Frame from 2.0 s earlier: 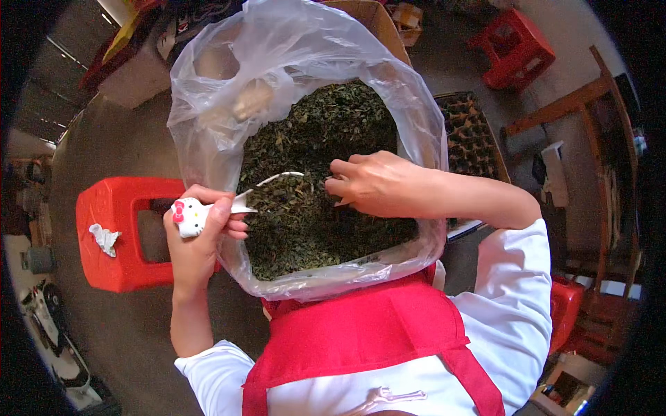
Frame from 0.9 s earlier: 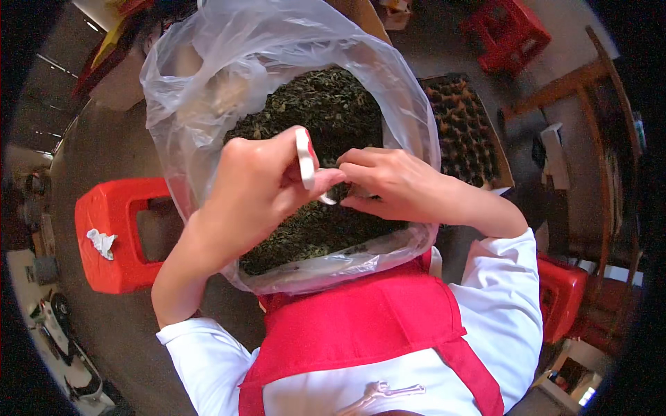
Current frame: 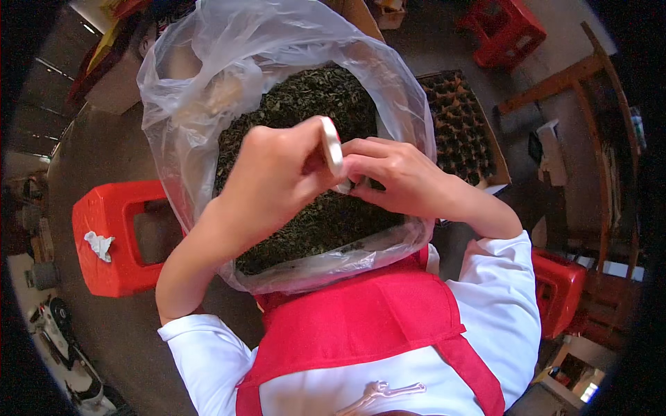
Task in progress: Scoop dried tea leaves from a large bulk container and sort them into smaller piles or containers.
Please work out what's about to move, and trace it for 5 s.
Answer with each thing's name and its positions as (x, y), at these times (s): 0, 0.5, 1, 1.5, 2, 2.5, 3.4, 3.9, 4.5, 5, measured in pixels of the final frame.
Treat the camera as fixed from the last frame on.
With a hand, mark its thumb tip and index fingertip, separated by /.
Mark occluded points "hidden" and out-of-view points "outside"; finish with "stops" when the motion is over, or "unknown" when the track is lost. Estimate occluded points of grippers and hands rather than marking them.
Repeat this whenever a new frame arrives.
white Hello Kitty spoon: (335, 161) (279, 174) (292, 208) (293, 208) (291, 209) (295, 205) (325, 193) (311, 196) (279, 190) (209, 191)
small kraft paper pouch: (357, 184) (347, 170) (500, 112) (505, 119) (485, 120) (484, 114) hidden hidden hidden hidden
small kraft paper pouch: hidden hidden hidden hidden hidden hidden hidden hidden (419, 32) (329, 169)
left hand: (350, 166)/(322, 158) (301, 170)/(268, 173) (301, 214)/(288, 205) (299, 213)/(284, 207) (295, 217)/(283, 207) (301, 213)/(289, 204) (325, 185)/(326, 190) (308, 189)/(311, 190) (267, 182)/(271, 183) (195, 184)/(201, 185)
right hand: (357, 192)/(342, 169) (360, 187)/(343, 154) (499, 147)/(524, 90) (510, 124)/(511, 109) (487, 125)/(486, 107) (486, 120)/(488, 101) (292, 47)/(274, 40) (247, 43)/(232, 36) outside (348, 157)/(323, 149)

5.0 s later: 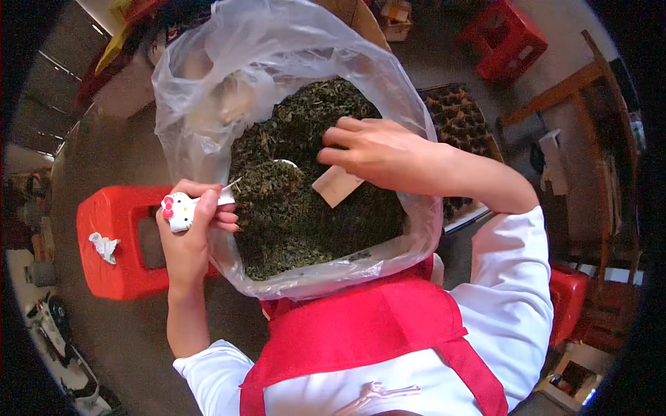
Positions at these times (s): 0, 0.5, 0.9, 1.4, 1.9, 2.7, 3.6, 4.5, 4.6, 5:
white Hello Kitty spoon: (225, 197) (232, 198) (236, 199) (236, 201) (271, 201) (319, 189) (311, 188) (287, 89) (279, 91) (264, 132)
small kraft paper pouch: (339, 181) (360, 160) (363, 150) (333, 163) (348, 187) (349, 195) stops
left hand: (211, 189)/(216, 190) (216, 190)/(223, 191) (221, 190)/(228, 192) (222, 192)/(228, 194) (264, 195)/(265, 193) (341, 193)/(318, 189) (327, 174)/(309, 171) (303, 97)/(293, 92) (301, 102)/(289, 103) (303, 113)/(302, 115)
right hand: (357, 170)/(334, 161) (338, 202)/(326, 199) (341, 189)/(333, 183) (352, 183)/(340, 176) (356, 205)/(352, 192) (363, 213)/(361, 192) (367, 207)/(368, 194) (368, 209)/(364, 192) stops

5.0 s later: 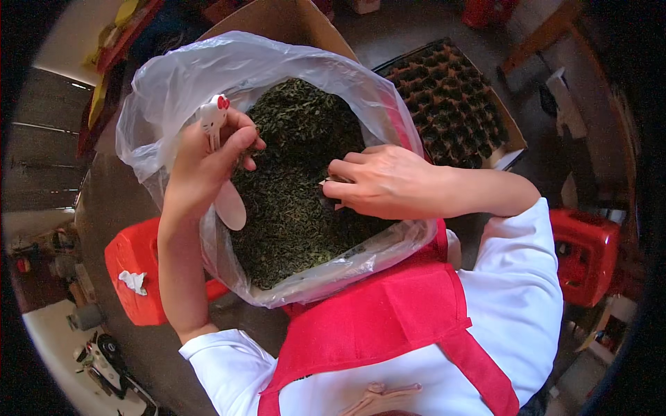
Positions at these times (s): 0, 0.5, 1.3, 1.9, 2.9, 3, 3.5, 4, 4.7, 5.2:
white Hello Kitty spoon: (221, 161) (220, 167) (317, 180) (323, 188) (268, 191) (265, 192) (250, 196) (271, 222) (166, 301) (294, 269)
small kraft paper pouch: (332, 191) (332, 192) (374, 189) (532, 96) (500, 95) (499, 93) (496, 92) hidden hidden hidden
left hand: (252, 130)/(254, 132) (256, 142)/(259, 133) (294, 187)/(301, 183) (309, 186)/(315, 178) (306, 180)/(310, 169) (304, 179)/(309, 167) (288, 185)/(291, 175) (268, 226)/(276, 205) (158, 287)/(167, 285) (290, 238)/(279, 240)
right hand: (345, 207)/(338, 188) (344, 210)/(339, 189) (389, 201)/(367, 177) (537, 109)/(542, 82) (499, 97)/(499, 79) (500, 97)/(499, 78) (501, 77)/(500, 58) (304, 15)/(277, 7) (233, 104)/(223, 102) (218, 105)/(205, 107)

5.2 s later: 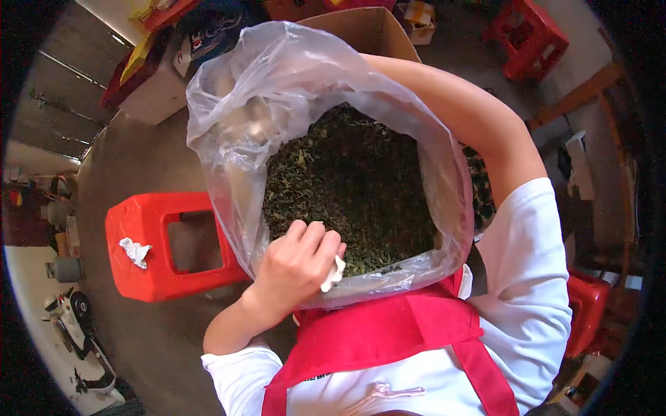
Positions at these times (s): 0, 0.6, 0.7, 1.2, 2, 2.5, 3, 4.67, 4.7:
white Hello Kitty spoon: (332, 274) (347, 212) (359, 213) (345, 200) (286, 202) (321, 196) (332, 200) (295, 190) (297, 193)
left hand: (333, 243)/(324, 243) (364, 211)/(356, 217) (376, 210)/(367, 218) (347, 177)/(351, 191) (262, 172)/(280, 187) (317, 165)/(321, 188) (330, 166)/(326, 193) (279, 163)/(287, 176) (281, 165)/(289, 179)
right hand: (277, 98)/(261, 96) (281, 90)/(267, 87) (277, 85)/(265, 78) outside (394, 215)/(405, 196) (389, 224)/(385, 194) (389, 227)/(395, 205) (393, 219)/(384, 202) (393, 219)/(382, 201)

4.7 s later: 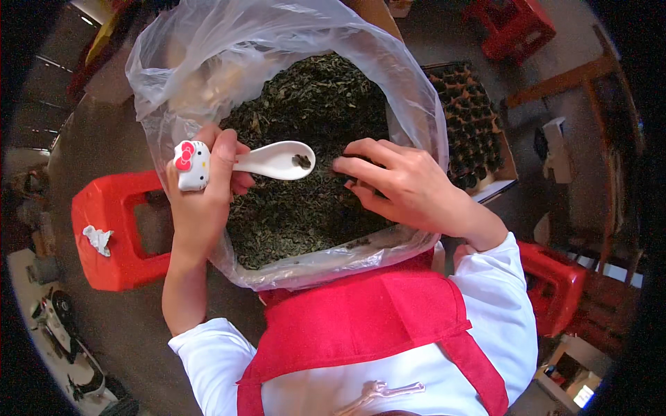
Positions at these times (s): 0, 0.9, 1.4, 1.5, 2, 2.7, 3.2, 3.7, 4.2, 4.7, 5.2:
white Hello Kitty spoon: (246, 162) (282, 185) (295, 196) (291, 190) (251, 185) (257, 194) (296, 167) (336, 175) (319, 179) (317, 184) (279, 169)
small kraft paper pouch: (354, 173) (359, 173) (371, 174) (385, 177) (559, 140) (504, 137) hidden hidden hidden hidden hidden
left hand: (227, 131)/(238, 147) (280, 175)/(272, 184) (294, 204)/(288, 201) (284, 201)/(278, 195) (215, 191)/(225, 187) (225, 195)/(232, 191) (297, 174)/(288, 173) (352, 165)/(343, 177) (314, 152)/(319, 173) (311, 158)/(316, 177) (254, 141)/(270, 159)
right hand: (359, 189)/(345, 169) (370, 192)/(366, 170) (375, 190)/(370, 148) (375, 195)/(370, 153) (558, 150)/(570, 135) (502, 138)/(506, 123) (515, 136)/(516, 120) (335, 12)/(314, 0) (260, 39)/(250, 25) (235, 6)/outside outside

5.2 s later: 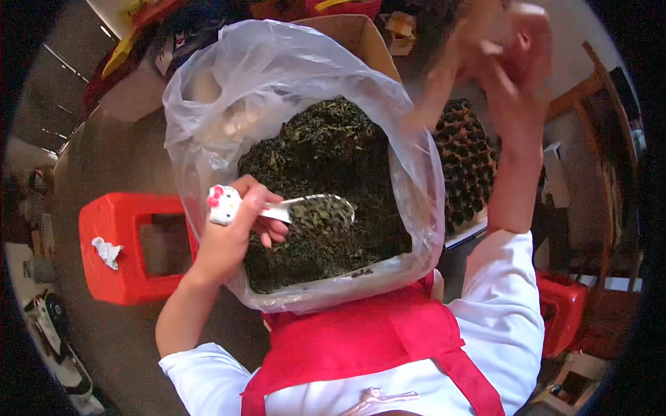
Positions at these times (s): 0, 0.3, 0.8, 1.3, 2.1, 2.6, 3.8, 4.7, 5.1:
white Hello Kitty spoon: (275, 211) (229, 210) (236, 207) (255, 202) (269, 202) (295, 198) (301, 220) (272, 232) (260, 212)
small kraft paper pouch: (442, 83) (323, 205) (328, 204) (334, 207) (326, 210) (334, 214) (340, 213) stops
left hand: (255, 186)/(268, 202) (207, 186)/(226, 198) (218, 183)/(235, 197) (242, 175)/(256, 193) (276, 179)/(265, 198) (311, 186)/(299, 194) (307, 217)/(291, 223) (271, 217)/(272, 230) (253, 198)/(258, 208)
right hand: (457, 48)/(463, 30) (371, 204)/(350, 203) (338, 222)/(331, 203) (340, 224)/(333, 202) (336, 226)/(333, 208) (339, 229)/(335, 207) (337, 225)/(337, 197) (349, 223)/(338, 192) (351, 224)/(337, 193)

